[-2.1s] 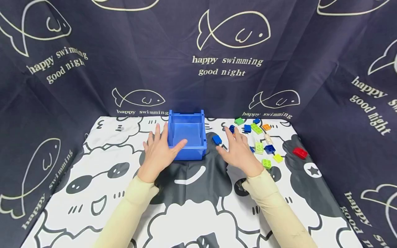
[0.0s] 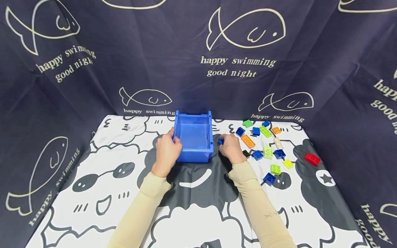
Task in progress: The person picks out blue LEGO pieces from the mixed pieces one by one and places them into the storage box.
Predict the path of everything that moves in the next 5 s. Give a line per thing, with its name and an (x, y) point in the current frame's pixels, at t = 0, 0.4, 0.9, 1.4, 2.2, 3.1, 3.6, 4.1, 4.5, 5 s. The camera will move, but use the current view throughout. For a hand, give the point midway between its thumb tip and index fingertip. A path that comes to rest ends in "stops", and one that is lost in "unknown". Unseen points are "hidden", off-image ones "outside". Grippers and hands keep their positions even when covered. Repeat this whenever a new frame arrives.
blue LEGO brick: (221, 142) (222, 142) (225, 133) (223, 128) (200, 134) (200, 147) stops
right hand: (225, 142) (226, 142) (228, 131) (223, 125) (203, 132) (204, 132) (221, 124) (239, 125) (239, 133) (240, 134)

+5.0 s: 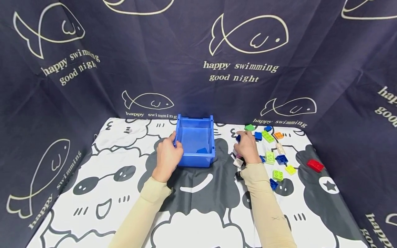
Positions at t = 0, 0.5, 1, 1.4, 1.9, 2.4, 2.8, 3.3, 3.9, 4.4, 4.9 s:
blue LEGO brick: (239, 138) (239, 140) (239, 139) (240, 136) (242, 130) (233, 128) (223, 129) (212, 131) (204, 135) (199, 138) (200, 146)
right hand: (242, 139) (242, 142) (242, 141) (242, 136) (243, 130) (234, 128) (225, 129) (214, 131) (206, 134) (201, 137) (199, 140)

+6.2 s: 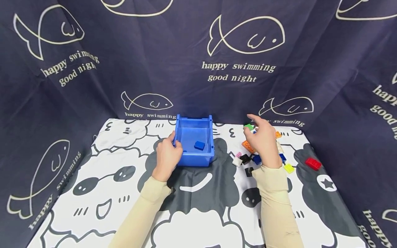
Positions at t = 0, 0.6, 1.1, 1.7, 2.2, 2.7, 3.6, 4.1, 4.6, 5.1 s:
blue LEGO brick: hidden hidden hidden hidden hidden hidden (252, 127) (247, 123) (238, 119) (221, 122)
right hand: (251, 122) (258, 128) (258, 134) (260, 138) (258, 139) (258, 138) (255, 128) (250, 122) (241, 118) (223, 121)

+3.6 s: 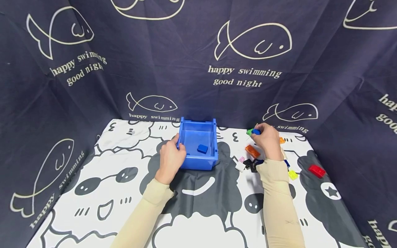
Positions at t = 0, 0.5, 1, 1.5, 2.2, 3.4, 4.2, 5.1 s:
blue LEGO brick: (256, 132) (252, 128) (243, 123) (226, 126) (212, 133) (193, 151) stops
right hand: (259, 132) (255, 127) (246, 122) (229, 125) (213, 133) (206, 140) (217, 133) (259, 134)

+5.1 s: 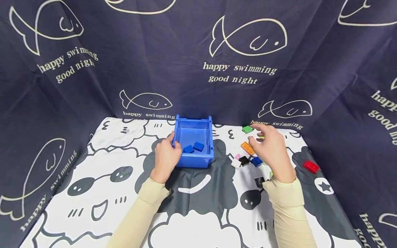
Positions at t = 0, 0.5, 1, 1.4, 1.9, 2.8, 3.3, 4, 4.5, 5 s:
blue LEGO brick: (256, 161) (256, 161) (256, 161) (256, 161) hidden hidden hidden hidden (253, 151) (251, 141)
right hand: (255, 132) (261, 141) (258, 149) (258, 155) (258, 161) (257, 165) (258, 165) (259, 162) (256, 155) (253, 142)

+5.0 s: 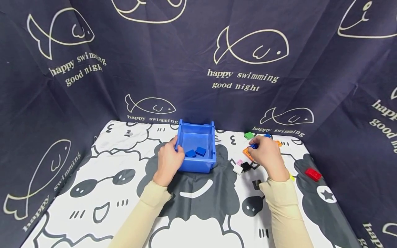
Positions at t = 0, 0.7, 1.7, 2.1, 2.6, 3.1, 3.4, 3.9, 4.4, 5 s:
blue LEGO brick: (254, 146) (240, 127) (205, 128) hidden hidden hidden (197, 139) stops
right hand: (255, 147) (241, 128) (207, 129) (200, 134) (199, 137) (198, 139) (200, 135) (220, 117) (247, 114) (270, 124)

